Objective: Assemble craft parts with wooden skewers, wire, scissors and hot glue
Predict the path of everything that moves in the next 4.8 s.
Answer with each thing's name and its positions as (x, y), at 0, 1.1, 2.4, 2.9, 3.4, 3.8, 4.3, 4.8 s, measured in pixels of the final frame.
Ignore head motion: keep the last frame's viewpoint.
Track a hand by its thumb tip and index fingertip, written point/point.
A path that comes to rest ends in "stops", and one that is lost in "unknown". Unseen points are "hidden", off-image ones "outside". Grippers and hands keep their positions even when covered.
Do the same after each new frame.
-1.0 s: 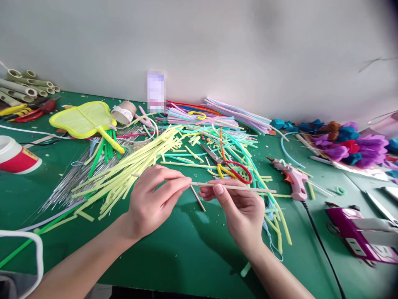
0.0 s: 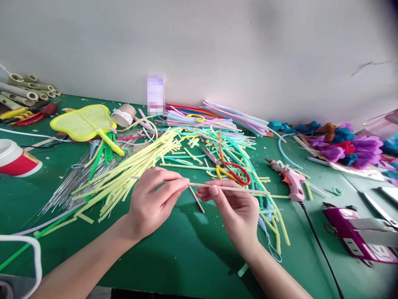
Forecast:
left hand: (182, 184)/(191, 183) (183, 185)/(190, 184) (188, 185)/(193, 182) (187, 184)/(194, 181) (184, 185)/(195, 179) (185, 184)/(195, 179) (185, 183)/(194, 178) (189, 187)/(199, 181)
right hand: (209, 186)/(204, 189) (210, 187)/(204, 189) (206, 191)/(203, 188) (206, 191)/(202, 189) (206, 190)/(202, 187) (206, 190)/(202, 187) (202, 189)/(202, 181) (196, 194)/(199, 185)

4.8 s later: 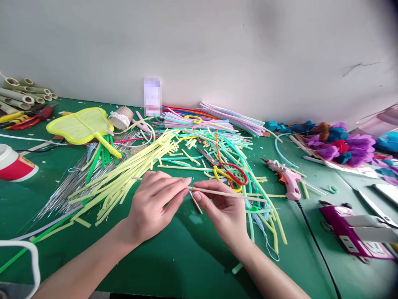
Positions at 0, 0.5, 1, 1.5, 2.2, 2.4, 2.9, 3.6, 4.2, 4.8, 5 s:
long wooden skewer: (197, 189) (199, 191) (199, 191) (200, 190) (202, 193) (201, 193) (202, 193) (204, 197) (204, 196) (202, 186) (199, 179)
right hand: (193, 195)/(195, 186) (193, 194)/(194, 189) (193, 194)/(193, 191) (192, 194)/(194, 188) (194, 197)/(194, 191) (194, 196)/(194, 192) (193, 200)/(194, 188) (194, 198)/(195, 196) (195, 197)/(194, 195) (201, 196)/(199, 186) (201, 194)/(200, 182)

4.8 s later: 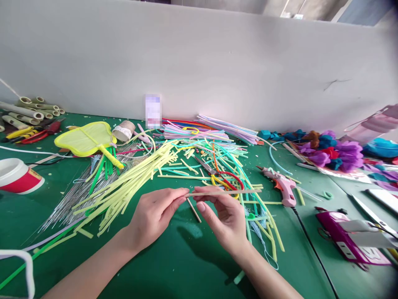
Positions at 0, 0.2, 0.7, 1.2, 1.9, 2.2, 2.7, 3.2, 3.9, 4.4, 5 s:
long wooden skewer: (198, 194) (196, 187) (196, 153) (218, 143) (225, 143) (225, 142) (236, 132) (226, 135) (224, 140) (225, 141) (226, 144)
left hand: (183, 199)/(192, 193) (181, 193)/(187, 189) (188, 163)/(192, 165) (217, 140)/(214, 149) (224, 148)/(220, 160) (224, 148)/(220, 158) (226, 133)/(233, 144) (224, 140)/(210, 146) (228, 141)/(211, 150) (231, 143)/(209, 152) (224, 142)/(217, 150)
right hand: (198, 204)/(195, 194) (198, 202)/(196, 191) (208, 153)/(202, 142) (223, 128)/(222, 136) (228, 130)/(226, 145) (229, 131)/(227, 144) (246, 125)/(236, 131) (234, 133)/(223, 138) (225, 144)/(220, 145) (228, 145)/(221, 144) (231, 142)/(227, 142)

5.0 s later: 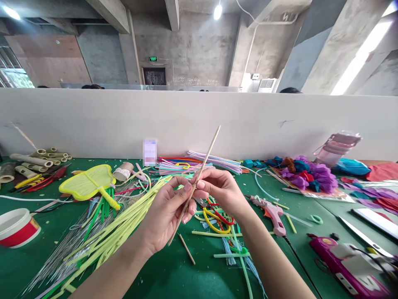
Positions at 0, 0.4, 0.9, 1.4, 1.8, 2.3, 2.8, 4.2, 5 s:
long wooden skewer: (195, 184) (196, 183) (197, 180) (199, 175) (198, 173) (196, 171) (196, 174) (173, 240) (185, 211)
left hand: (194, 183)/(191, 188) (197, 188)/(186, 190) (195, 186)/(187, 189) (200, 189)/(193, 187) (198, 185)/(195, 186) (196, 185)/(194, 187) (198, 187)/(193, 191) (70, 239)/(71, 245) (191, 222)/(195, 227)
right hand: (197, 183)/(195, 183) (196, 183)/(195, 185) (199, 181)/(195, 177) (199, 176)/(198, 179) (198, 175)/(193, 175) (196, 175)/(191, 176) (196, 175)/(193, 179) (165, 230)/(172, 234) (191, 215)/(189, 210)

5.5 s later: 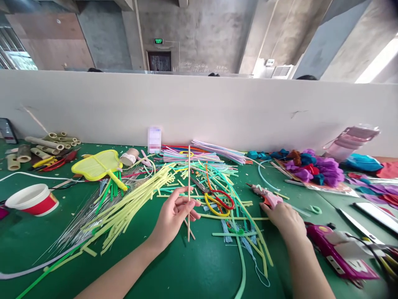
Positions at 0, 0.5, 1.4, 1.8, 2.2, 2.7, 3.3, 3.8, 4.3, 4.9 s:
long wooden skewer: (189, 193) (187, 191) stops
pink hot glue gun: (269, 198) (258, 177) (221, 195) (220, 196) (220, 196) (219, 196) stops
left hand: (193, 201)/(192, 191) (187, 197)/(189, 193) (185, 196)/(187, 196) (185, 197)/(187, 195) (186, 198)/(188, 196) (184, 197)/(189, 196) (182, 197)/(189, 196) (184, 199)/(189, 197) (183, 198)/(191, 198) (182, 197)/(184, 200)
right hand: (262, 202)/(270, 204) (244, 184)/(256, 188) (210, 205)/(218, 214) (211, 207)/(218, 215) (211, 207)/(219, 218) (212, 207)/(219, 214) (212, 207)/(220, 217) (212, 208)/(219, 216) (211, 208)/(218, 215) (207, 205)/(217, 214)

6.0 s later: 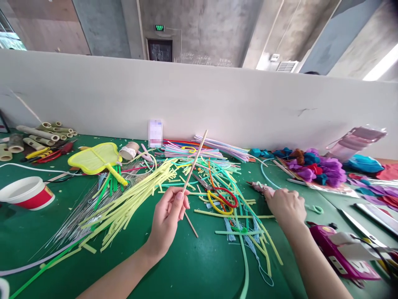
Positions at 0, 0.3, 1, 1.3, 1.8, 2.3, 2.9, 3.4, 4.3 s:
long wooden skewer: (187, 183) (182, 182) (182, 182) (184, 185) (174, 180) (179, 179) (193, 186) (196, 192) (196, 190)
thin metal wire: hidden hidden hidden hidden (118, 164) (219, 154) (217, 234) (218, 237) (219, 243)
left hand: (183, 193)/(189, 197) (179, 190)/(186, 193) (179, 185)/(184, 196) (181, 190)/(188, 199) (171, 183)/(176, 192) (175, 187)/(179, 195) (190, 193)/(195, 196) (193, 196)/(198, 209) (192, 196)/(197, 207)
right hand: (268, 188)/(278, 193) (227, 187)/(227, 189) (89, 213)/(93, 215) (83, 226)/(86, 226) (116, 166)/(117, 167) (219, 148)/(221, 153) (213, 181)/(205, 182) (204, 192)/(198, 187) (204, 194)/(197, 188)

